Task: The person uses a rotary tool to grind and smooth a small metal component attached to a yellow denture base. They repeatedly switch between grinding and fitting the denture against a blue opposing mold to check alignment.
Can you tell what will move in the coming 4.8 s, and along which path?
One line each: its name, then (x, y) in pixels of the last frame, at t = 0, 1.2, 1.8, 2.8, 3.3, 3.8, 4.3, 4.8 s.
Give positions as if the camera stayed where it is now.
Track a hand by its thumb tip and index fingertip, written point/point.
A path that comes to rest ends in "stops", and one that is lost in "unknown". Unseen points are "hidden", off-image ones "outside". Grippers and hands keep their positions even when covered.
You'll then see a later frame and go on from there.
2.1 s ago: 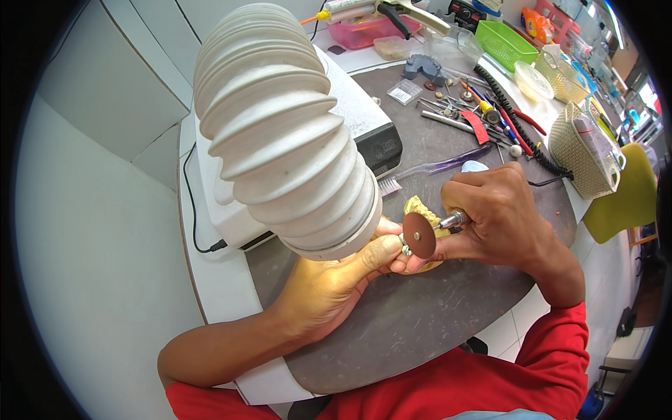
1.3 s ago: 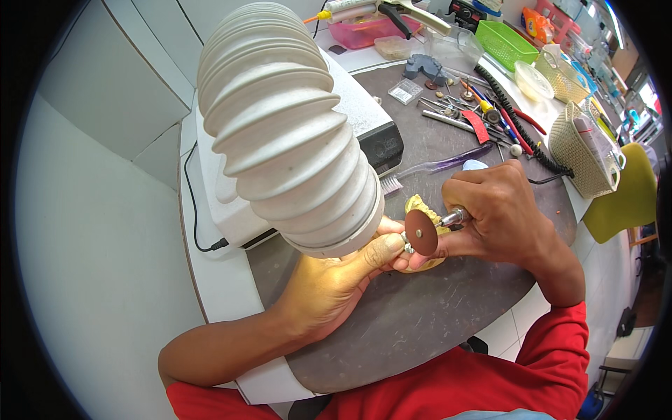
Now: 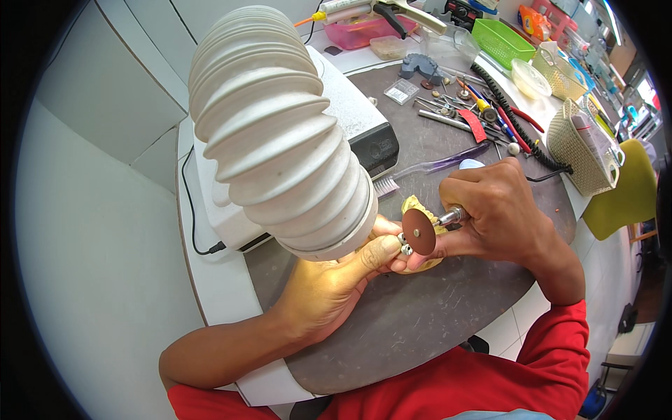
small metal dental crown piece: (404, 246) (405, 247) (406, 247) (406, 245) (406, 243) (399, 235) (399, 229) (399, 229)
left hand: (388, 244)/(389, 226) (393, 247)/(391, 227) (389, 245)/(389, 227) (388, 244)/(388, 228) (392, 243)/(390, 224) (386, 233)/(383, 216) (394, 238)/(388, 205) (391, 238)/(388, 207)

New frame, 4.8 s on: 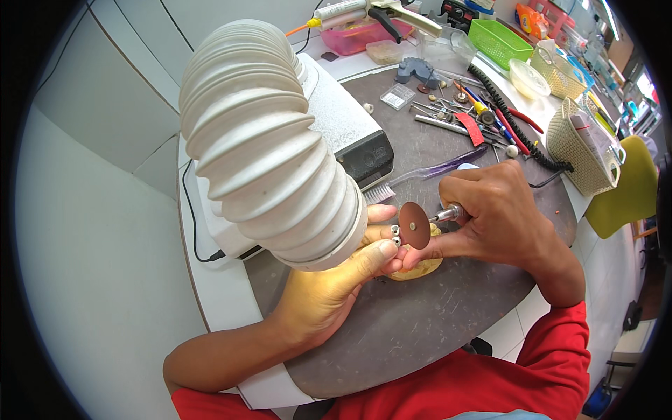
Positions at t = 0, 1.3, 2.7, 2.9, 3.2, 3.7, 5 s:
left hand: (387, 245)/(385, 214) (388, 247)/(390, 225) (389, 246)/(390, 227) (386, 246)/(385, 227) (389, 248)/(389, 225) (384, 245)/(386, 225) (380, 238)/(395, 225)

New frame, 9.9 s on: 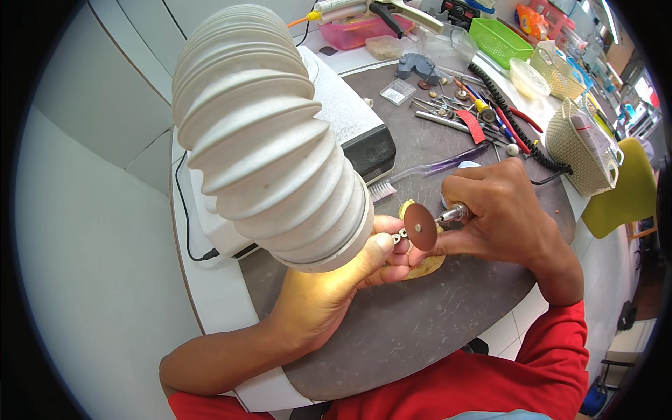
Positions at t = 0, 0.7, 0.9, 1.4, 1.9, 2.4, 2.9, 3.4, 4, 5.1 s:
rotary handpiece with brown disc: (455, 213) (455, 216) (453, 216) (454, 216) (454, 217) (454, 216) (455, 215) (462, 206) (469, 197) (450, 216)
small metal dental crown piece: (400, 236) (400, 237) (400, 238) (399, 238) (401, 238) (399, 237) (400, 236) (399, 233) (386, 229) (400, 240)
left hand: (387, 240)/(398, 224) (391, 243)/(402, 223) (387, 242)/(398, 222) (388, 243)/(399, 224) (391, 246)/(398, 226) (391, 244)/(401, 224) (390, 242)/(402, 226) (384, 235)/(396, 219) (367, 232)/(385, 220) (388, 249)/(391, 229)

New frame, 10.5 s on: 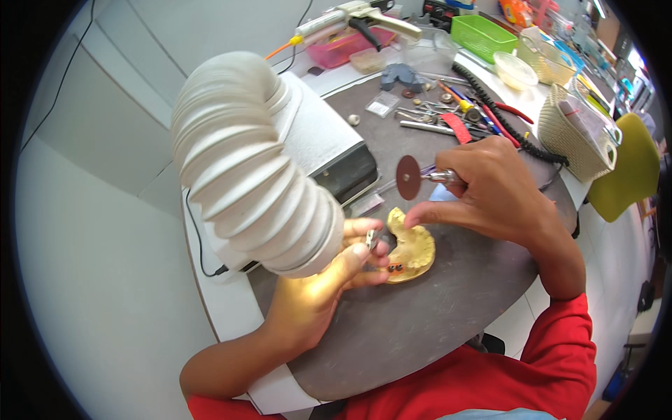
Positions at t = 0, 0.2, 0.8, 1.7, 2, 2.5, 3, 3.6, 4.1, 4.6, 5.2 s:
rotary handpiece with brown disc: (445, 177) (441, 155) (460, 132) (481, 173) (486, 178) (487, 177) (484, 170) (492, 190) (493, 192) (511, 171) (475, 139)
small metal dental crown piece: (372, 239) (368, 248) (343, 236) (343, 236) (343, 236) (343, 236) (343, 236) (343, 236) (343, 236) (343, 236) (347, 242)
left hand: (364, 245)/(372, 225) (365, 263)/(362, 243) (447, 313)/(450, 285) (527, 202)/(512, 194) (530, 203)/(515, 197) (533, 205)/(519, 200) (527, 207)/(520, 202) (531, 226)/(521, 211) (530, 227)/(519, 207) (539, 231)/(528, 212) (331, 252)/(340, 234)
right hand: (411, 226)/(464, 195) (414, 197)/(454, 173) (431, 150)/(460, 156) (452, 172)/(473, 141) (414, 77)/(423, 88) (403, 94)/(419, 112) (483, 185)/(503, 172) (450, 17)/(438, 8) (433, 5)/outside (499, 204)/(499, 138) (475, 156)/(475, 122)

